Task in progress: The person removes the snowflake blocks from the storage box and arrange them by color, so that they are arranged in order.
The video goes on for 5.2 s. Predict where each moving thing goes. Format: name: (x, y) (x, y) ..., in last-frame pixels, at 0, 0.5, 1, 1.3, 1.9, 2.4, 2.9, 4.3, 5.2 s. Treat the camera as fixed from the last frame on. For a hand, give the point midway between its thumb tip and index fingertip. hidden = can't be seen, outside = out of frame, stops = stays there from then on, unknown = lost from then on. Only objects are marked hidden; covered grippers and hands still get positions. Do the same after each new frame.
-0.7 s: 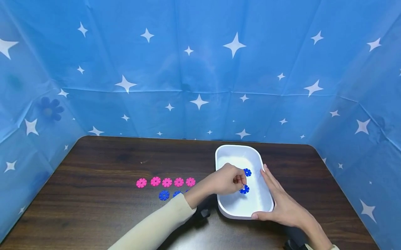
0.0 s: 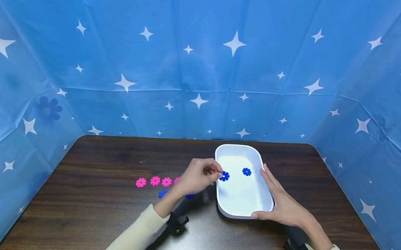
blue snowflake block: (224, 176) (197, 170) (169, 177) (157, 184) (152, 194) stops
blue snowflake block: (247, 172) (247, 172) (247, 172) (247, 172) (247, 172) (247, 172) (247, 172) (247, 172) (247, 181)
left hand: (216, 171) (190, 166) (164, 172) (153, 178) (148, 185) (167, 170) (195, 161) (241, 168) (239, 177)

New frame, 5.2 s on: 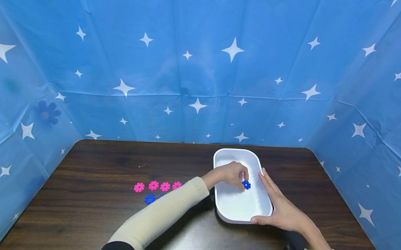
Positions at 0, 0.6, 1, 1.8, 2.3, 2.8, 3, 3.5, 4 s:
blue snowflake block: (246, 185) (248, 188) (245, 186) (230, 175) (211, 176) (176, 174) (165, 178) (145, 190) (137, 198)
left hand: (238, 181) (240, 184) (238, 179) (222, 170) (203, 170) (171, 170) (161, 173) (142, 183) (134, 192)

